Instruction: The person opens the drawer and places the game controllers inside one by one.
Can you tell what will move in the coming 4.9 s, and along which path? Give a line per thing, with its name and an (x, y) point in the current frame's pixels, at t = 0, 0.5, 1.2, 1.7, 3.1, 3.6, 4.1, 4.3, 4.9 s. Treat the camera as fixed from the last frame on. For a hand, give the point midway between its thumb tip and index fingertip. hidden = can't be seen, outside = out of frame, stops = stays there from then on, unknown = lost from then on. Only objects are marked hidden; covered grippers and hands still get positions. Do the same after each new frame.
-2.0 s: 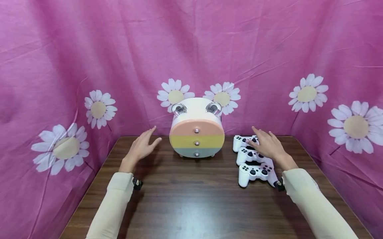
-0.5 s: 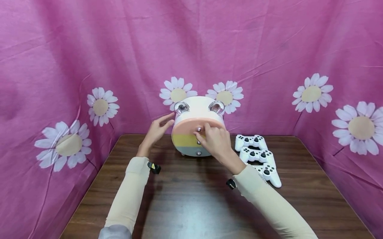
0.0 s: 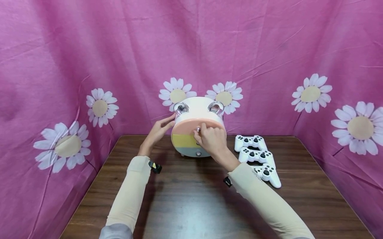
peach drawer with silver knob: (197, 127) (197, 127) (198, 134) (198, 138) (200, 144) stops
right hand: (204, 132) (204, 131) (205, 142) (206, 151) (210, 161) (237, 150) (253, 147) (257, 151) (261, 169)

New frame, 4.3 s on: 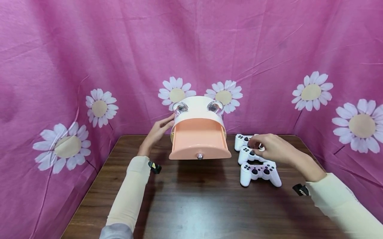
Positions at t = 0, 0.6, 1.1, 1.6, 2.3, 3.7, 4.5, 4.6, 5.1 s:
white game controller: (260, 173) (260, 173) (260, 173) (261, 174) (261, 174) (256, 137) (238, 126) (235, 124) (220, 125)
right hand: (256, 150) (261, 168) (261, 172) (261, 176) (261, 178) (255, 140) (245, 128) (242, 126) (226, 128)

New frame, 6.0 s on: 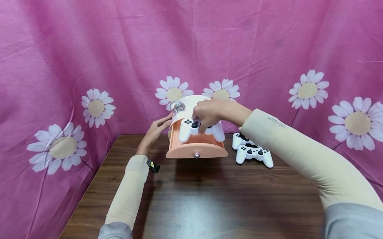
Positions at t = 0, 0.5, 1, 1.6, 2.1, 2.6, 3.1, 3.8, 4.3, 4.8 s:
white game controller: (202, 128) (197, 131) stops
right hand: (205, 130) (198, 134) (195, 135) (197, 133) (198, 127) (204, 134) (207, 154) (203, 161) (202, 159) (201, 155)

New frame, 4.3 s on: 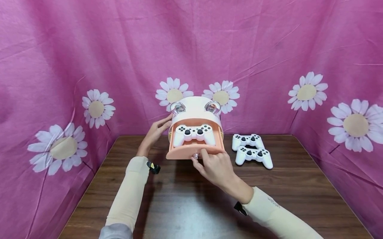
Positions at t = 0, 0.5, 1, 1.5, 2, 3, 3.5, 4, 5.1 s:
peach drawer with silver knob: (196, 145) (195, 144) (195, 138) (194, 131) (194, 128) stops
right hand: (202, 160) (201, 156) (201, 146) (200, 137) (200, 132) (203, 140) (201, 147) (200, 145) (202, 150)

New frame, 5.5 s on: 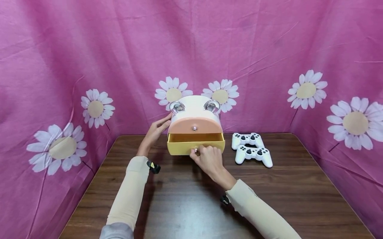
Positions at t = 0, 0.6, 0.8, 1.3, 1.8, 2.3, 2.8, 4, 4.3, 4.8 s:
yellow drawer with silver knob: (196, 145) (197, 148) (196, 150) (196, 153) stops
right hand: (201, 155) (202, 163) (202, 165) (202, 172) (202, 175) (202, 176) (205, 172) (245, 143) (253, 140) (258, 146)

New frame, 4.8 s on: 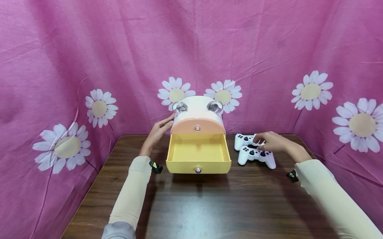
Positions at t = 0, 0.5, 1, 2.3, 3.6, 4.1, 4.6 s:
white game controller: (257, 155) (257, 155) (257, 156) (257, 156) (260, 146) (259, 141) (252, 137)
right hand: (261, 147) (260, 153) (259, 158) (259, 157) (261, 147) (258, 143) (253, 141)

